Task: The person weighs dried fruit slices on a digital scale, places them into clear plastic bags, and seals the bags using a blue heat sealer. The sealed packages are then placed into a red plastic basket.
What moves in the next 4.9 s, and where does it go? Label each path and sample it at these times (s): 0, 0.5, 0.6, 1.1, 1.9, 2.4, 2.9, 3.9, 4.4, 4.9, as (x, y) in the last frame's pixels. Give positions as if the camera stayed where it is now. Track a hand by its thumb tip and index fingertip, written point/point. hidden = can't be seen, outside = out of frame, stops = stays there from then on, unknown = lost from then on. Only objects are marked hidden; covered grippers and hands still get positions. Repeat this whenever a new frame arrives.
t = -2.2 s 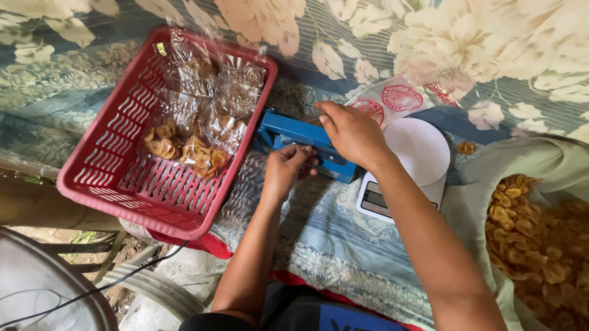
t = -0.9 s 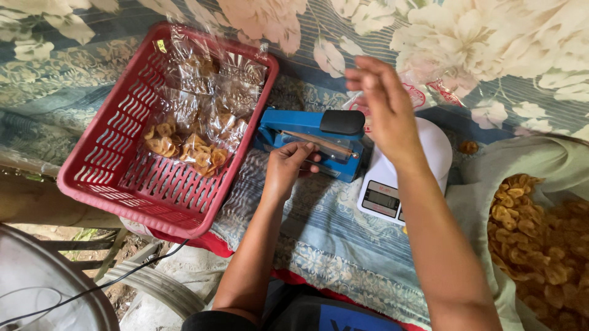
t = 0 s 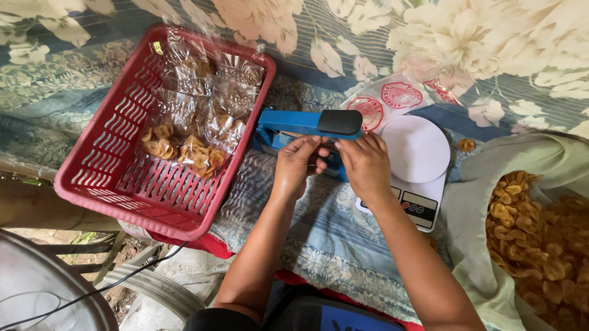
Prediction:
clear bag full of fruit slices: hidden (411, 142) (425, 149) (415, 177) (408, 180) (405, 182) (400, 183) (173, 92) (170, 117) (172, 114)
left hand: (315, 138)/(325, 141) (391, 173)/(386, 138) (412, 174)/(394, 129) (413, 157)/(417, 152) (408, 157)/(413, 150) (406, 156)/(410, 154) (398, 157)/(404, 153) (147, 54)/(156, 59) (146, 72)/(140, 69) (407, 72)/(408, 46)
right hand: (339, 147)/(338, 137) (464, 122)/(454, 125) (484, 128)/(477, 132) (428, 178)/(430, 149) (426, 170)/(422, 153) (422, 170)/(419, 156) (421, 167)/(415, 155) (317, 155)/(312, 142) (387, 135)/(385, 126) (442, 100)/(444, 91)

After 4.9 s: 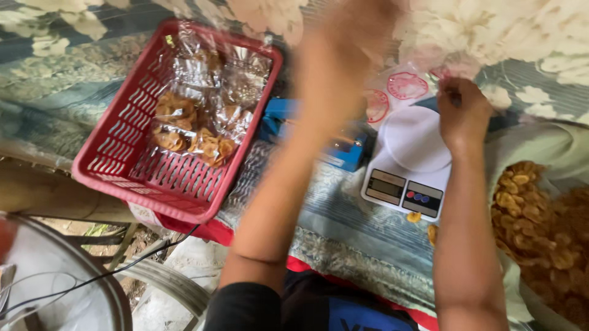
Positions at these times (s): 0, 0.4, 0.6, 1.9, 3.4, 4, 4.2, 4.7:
pack of plastic bags with red logos: (402, 89) (395, 90) (393, 90) (430, 89) (422, 98) stops
small clear plastic bag: hidden hidden hidden (477, 87) (463, 144) (458, 148) (463, 154) (467, 139)
left hand: (409, 56)/(410, 31) (454, 71)/(420, 68) (443, 68)/(426, 61) (418, 76)/(424, 66) (470, 126)/(471, 124) (467, 130)/(462, 126) (470, 133)/(467, 130) (461, 123)/(459, 128)
right hand: (446, 91)/(449, 82) (460, 78)/(461, 73) (450, 89)/(447, 84) (497, 82)/(497, 77) (481, 132)/(478, 133) (471, 143)/(473, 130) (478, 137)/(476, 138) (471, 140)/(482, 136)

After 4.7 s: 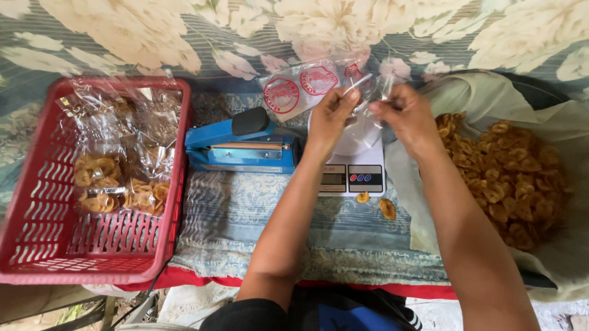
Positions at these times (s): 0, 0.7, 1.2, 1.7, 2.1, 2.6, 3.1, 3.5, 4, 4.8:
small clear plastic bag: (368, 109) (382, 80) (397, 82) (406, 93) (401, 108) (401, 107) (399, 106) (403, 106) stops
left hand: (356, 96)/(358, 101) (378, 98)/(356, 68) (398, 93)/(381, 52) (393, 91)/(396, 75) (393, 77)/(385, 78) (392, 78)/(383, 78) (392, 72)/(381, 74) (392, 74)/(380, 77) (398, 77)/(385, 80) (405, 86)/(392, 85)
right hand: (371, 108)/(380, 101) (398, 86)/(393, 81) (405, 94)/(405, 75) (418, 90)/(411, 80) (452, 186)/(461, 133) (440, 157)/(453, 117) (427, 160)/(442, 109) (458, 133)/(470, 121) (434, 152)/(443, 124) (421, 100)/(429, 91)

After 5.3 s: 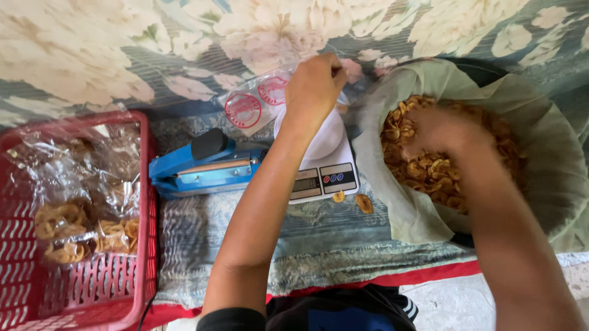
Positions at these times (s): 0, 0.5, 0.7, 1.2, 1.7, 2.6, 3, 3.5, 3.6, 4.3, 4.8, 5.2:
handful of dried fruit slices: hidden hidden hidden hidden hidden hidden hidden hidden hidden hidden (404, 120) (365, 77)
left hand: (343, 72)/(339, 71) (353, 78)/(347, 78) (354, 79)/(349, 76) (353, 79)/(348, 77) (351, 82)/(345, 79) (349, 77)/(344, 76) (342, 72)/(334, 71) (348, 73)/(341, 73) (350, 73)/(344, 72) (350, 76)/(343, 74) (345, 77)/(340, 75) (344, 74)/(342, 73)
right hand: (409, 148)/(408, 117) (408, 141)/(411, 115) (400, 160)/(390, 133) (413, 143)/(416, 125) (415, 133)/(418, 117) (360, 95)/(358, 81) (406, 127)/(407, 120) (418, 136)/(422, 121) (418, 156)/(424, 137) (404, 153)/(397, 135) (408, 122)/(406, 120) (367, 89)/(368, 72)

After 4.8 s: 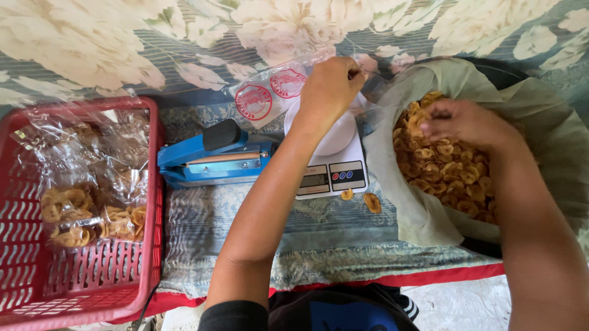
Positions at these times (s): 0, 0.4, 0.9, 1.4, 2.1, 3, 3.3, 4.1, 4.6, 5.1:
handful of dried fruit slices: (419, 122) (384, 76) hidden hidden hidden hidden hidden hidden hidden hidden
left hand: (363, 75)/(358, 73) (362, 73)/(359, 72) (345, 64)/(342, 71) (354, 75)/(346, 75) (354, 76)/(348, 75) (357, 77)/(352, 76) (360, 78)/(353, 79) (359, 78)/(354, 90) (359, 70)/(350, 73) (361, 75)/(353, 77)
right hand: (423, 125)/(421, 123) (386, 89)/(387, 72) (403, 78)/(404, 69) (416, 141)/(427, 122) (417, 134)/(417, 123) (421, 130)/(424, 123) (404, 140)/(410, 133) (368, 98)/(370, 91) (395, 75)/(390, 66) (441, 128)/(450, 121)

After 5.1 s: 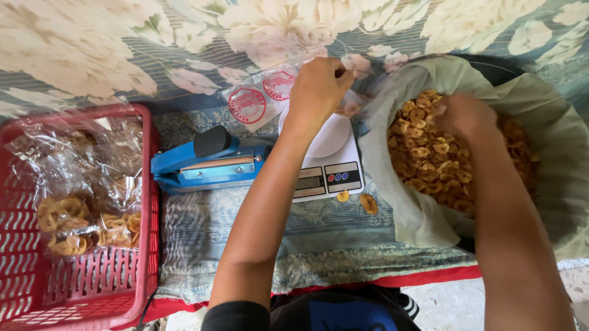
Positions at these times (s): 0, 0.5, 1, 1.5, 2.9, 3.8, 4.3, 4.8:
pinch of dried fruit slices: hidden (416, 122) (371, 80) hidden hidden hidden hidden hidden
left hand: (351, 73)/(344, 75) (353, 73)/(344, 76) (356, 73)/(347, 76) (341, 71)/(337, 74) (348, 75)/(345, 82) (355, 77)/(350, 84) stops
right hand: (435, 123)/(443, 116) (417, 124)/(422, 113) (379, 84)/(383, 73) (375, 88)/(373, 79) (436, 118)/(435, 106) (440, 112)/(437, 105) (458, 120)/(462, 105) (470, 126)/(473, 122)

